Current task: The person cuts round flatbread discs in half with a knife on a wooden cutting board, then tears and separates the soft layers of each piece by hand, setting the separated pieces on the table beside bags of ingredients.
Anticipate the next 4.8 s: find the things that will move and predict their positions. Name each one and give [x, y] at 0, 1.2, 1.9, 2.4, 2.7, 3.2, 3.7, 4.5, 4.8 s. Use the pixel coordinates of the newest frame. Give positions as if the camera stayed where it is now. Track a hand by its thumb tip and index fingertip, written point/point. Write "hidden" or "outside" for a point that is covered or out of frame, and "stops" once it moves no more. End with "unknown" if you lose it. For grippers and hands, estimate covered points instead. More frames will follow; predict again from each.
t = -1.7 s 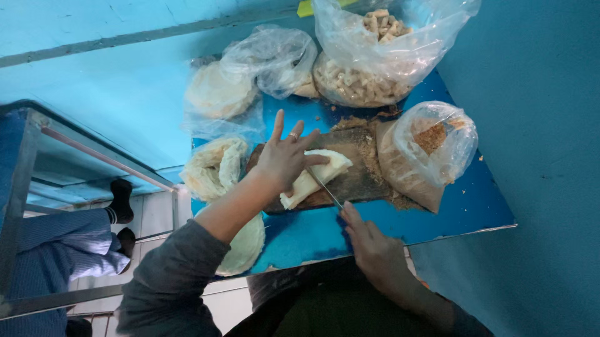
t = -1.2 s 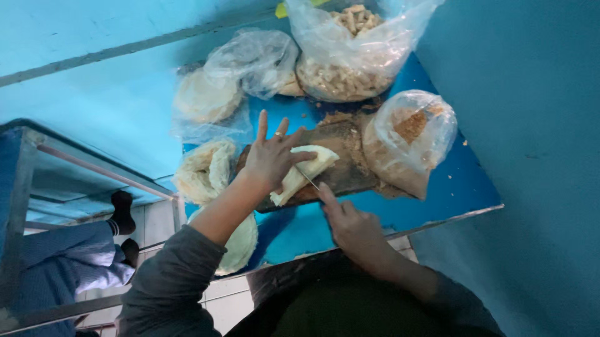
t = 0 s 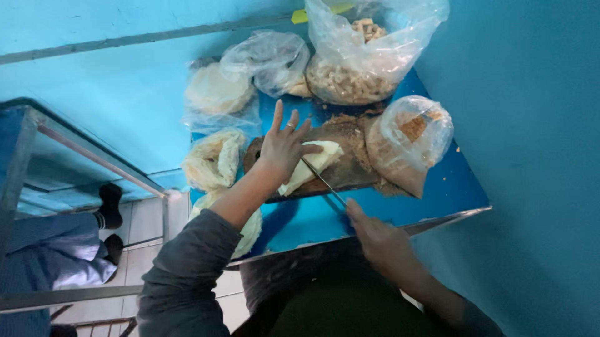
kitchen knife with wooden handle: [335, 195] [435, 179] [431, 185] [427, 190] stops
folded flatbread wedges: [310, 168] [306, 164] [314, 162] [321, 159] [317, 159] [309, 177] [305, 182] [315, 196] [316, 161]
small clear plastic bag: [266, 63] [266, 63] [266, 63] [266, 63] [266, 63] [266, 63] [266, 63] [283, 27] [303, 83]
left hand: [284, 179]/[319, 150] [262, 215]/[260, 195] [263, 268]/[259, 258] [259, 274]/[254, 266] [257, 275]/[254, 267] [234, 271]/[230, 267] [249, 82]/[231, 56] [236, 11]/[233, 14] [278, 75]/[273, 76]
right hand: [357, 229]/[351, 202] [429, 194]/[437, 168] [335, 154]/[318, 132] [341, 156]/[331, 136] [340, 157]/[327, 143] [327, 184]/[298, 161] [323, 189]/[291, 168] [329, 209]/[311, 193] [334, 173]/[306, 155]

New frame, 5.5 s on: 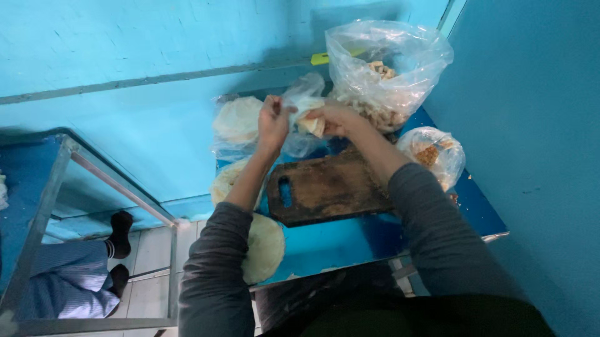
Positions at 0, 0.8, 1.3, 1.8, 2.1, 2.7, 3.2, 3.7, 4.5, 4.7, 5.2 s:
folded flatbread wedges: [312, 121] [310, 139] [304, 135] [311, 131] stops
stack of round flatbreads: [262, 248] [262, 248] [262, 248] [262, 248] [262, 248] [251, 242] [346, 218] [279, 271] [353, 156] [328, 175] [318, 220]
left hand: [295, 95]/[286, 94] [280, 110]/[276, 105] [283, 138]/[294, 118] [295, 136]/[289, 123] [287, 134]/[288, 115] [193, 286]/[193, 274] [212, 276]/[209, 265] [182, 300]/[171, 291] [257, 276]/[255, 264] [279, 242]/[294, 224] [282, 233]/[311, 211]
right hand: [299, 112]/[295, 108] [311, 138]/[296, 130] [305, 133]/[310, 121] [306, 119]/[301, 121] [298, 145]/[290, 137] [236, 284]/[233, 252] [367, 208]/[355, 201] [291, 281]/[281, 280] [363, 172]/[353, 162] [348, 193]/[335, 180] [325, 249]/[322, 237]

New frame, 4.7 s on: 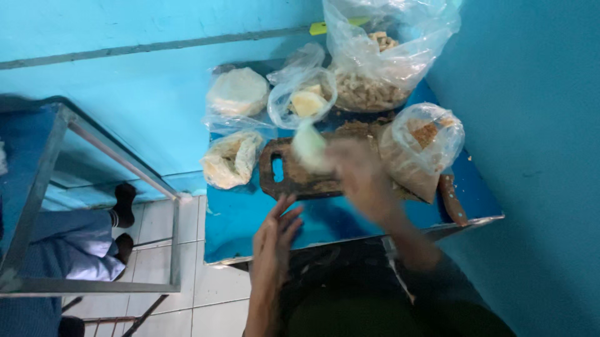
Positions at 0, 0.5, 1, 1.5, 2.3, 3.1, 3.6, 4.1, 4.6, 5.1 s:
stack of round flatbreads: [312, 148] [304, 194] [313, 207] [317, 217] [318, 220] [307, 210] [311, 230] [276, 225] [219, 261] [222, 258]
thin round flatbread sheet: hidden hidden hidden hidden hidden hidden hidden [342, 216] [360, 215] [323, 138]
left hand: [271, 217]/[287, 199] [275, 208]/[306, 188] [316, 226]/[318, 211] [339, 245]/[332, 225] [327, 229]/[310, 196] [294, 220]/[297, 207] [306, 222]/[295, 211] [250, 244]/[236, 239] [199, 266]/[186, 264] [205, 262]/[195, 259]
right hand: [342, 170]/[328, 156] [317, 225]/[314, 213] [324, 231]/[325, 225] [337, 223]/[331, 221] [335, 210]/[336, 207] [362, 191]/[340, 190] [326, 220]/[332, 211] [367, 204]/[353, 197] [366, 197]/[358, 182] [330, 161]/[327, 145]

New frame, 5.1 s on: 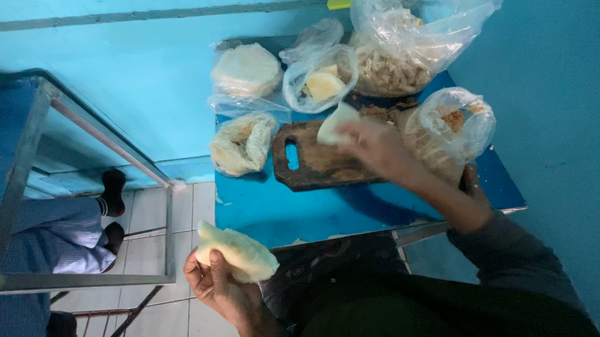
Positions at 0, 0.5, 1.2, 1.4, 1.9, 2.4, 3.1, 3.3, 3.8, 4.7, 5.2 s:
stack of round flatbreads: [236, 253] [243, 252] [236, 258] [240, 257] [247, 257] [278, 238] [317, 201] [324, 209] [322, 206] [322, 211] [332, 230]
thin round flatbread sheet: [337, 124] [343, 150] [331, 147] [327, 153] [331, 149] stops
left hand: [212, 255]/[200, 252] [219, 255]/[207, 251] [214, 260]/[200, 255] [216, 260]/[205, 256] [227, 257]/[214, 251] [252, 240]/[247, 220] [307, 224]/[293, 199] [315, 228]/[296, 201] [338, 237]/[294, 198] [317, 231]/[285, 197] [314, 242]/[292, 197]
right hand: [345, 149]/[341, 132] [354, 181]/[344, 173] [297, 161]/[301, 149] [329, 137]/[326, 126] [346, 137]/[350, 121] [353, 162]/[352, 152] [334, 235]/[336, 218] [338, 215]/[335, 209] [336, 231]/[338, 226] [338, 227]/[335, 222] [370, 189]/[361, 188]

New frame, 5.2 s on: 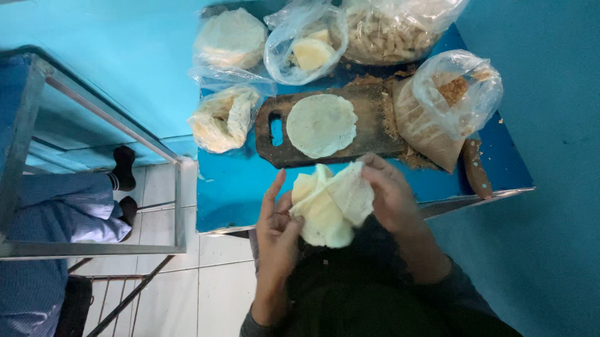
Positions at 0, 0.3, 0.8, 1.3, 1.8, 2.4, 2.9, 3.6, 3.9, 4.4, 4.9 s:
stack of round flatbreads: [321, 208] [323, 209] [308, 198] [222, 233] [240, 225] [243, 231] [245, 231] [245, 233] stops
thin round flatbread sheet: [352, 192] [336, 191] [338, 191] [394, 127] [325, 104] [327, 124] stops
left hand: [302, 219]/[280, 174] [312, 221]/[297, 177] [298, 198]/[285, 173] [200, 223]/[181, 215] [219, 218]/[203, 210] [221, 226]/[204, 218] [224, 226]/[208, 219] [225, 227]/[209, 219] [226, 227]/[210, 219] [227, 227]/[212, 218] [230, 223]/[215, 213]
right hand: [362, 166]/[353, 165] [329, 200]/[332, 174] [350, 182]/[330, 157] [401, 115]/[394, 88] [339, 147]/[321, 108] [347, 149]/[341, 143] [351, 138]/[343, 132] [357, 119]/[344, 91] [363, 129]/[359, 122] [359, 122]/[363, 111] [355, 124]/[363, 117]

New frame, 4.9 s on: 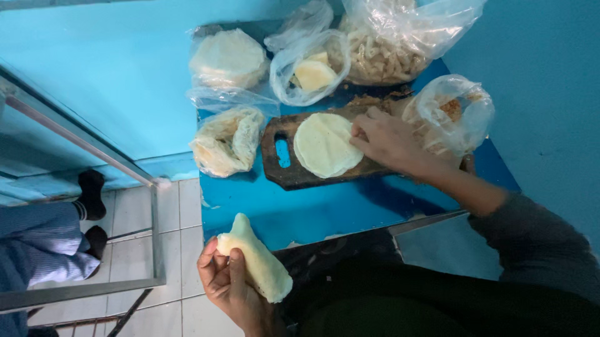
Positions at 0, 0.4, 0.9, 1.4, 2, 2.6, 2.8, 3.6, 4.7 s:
stack of round flatbreads: [255, 259] [257, 248] [264, 237] [272, 234] [279, 233] [306, 200] [312, 191] [322, 195] [256, 234]
thin round flatbread sheet: hidden hidden hidden hidden hidden hidden hidden [337, 201] [324, 140]
left hand: [234, 250]/[215, 241] [236, 238]/[218, 227] [244, 225]/[226, 212] [254, 220]/[238, 204] [262, 217]/[247, 201] [285, 201]/[268, 173] [299, 202]/[274, 170] [322, 208]/[304, 187] [237, 228]/[229, 216]
right hand: [352, 142]/[359, 134] [351, 141]/[354, 126] [294, 163]/[302, 155] [304, 158]/[305, 150] [294, 161]/[296, 151] [336, 182]/[334, 164] [328, 207]/[328, 191] [334, 208]/[331, 193] [340, 171]/[332, 157]

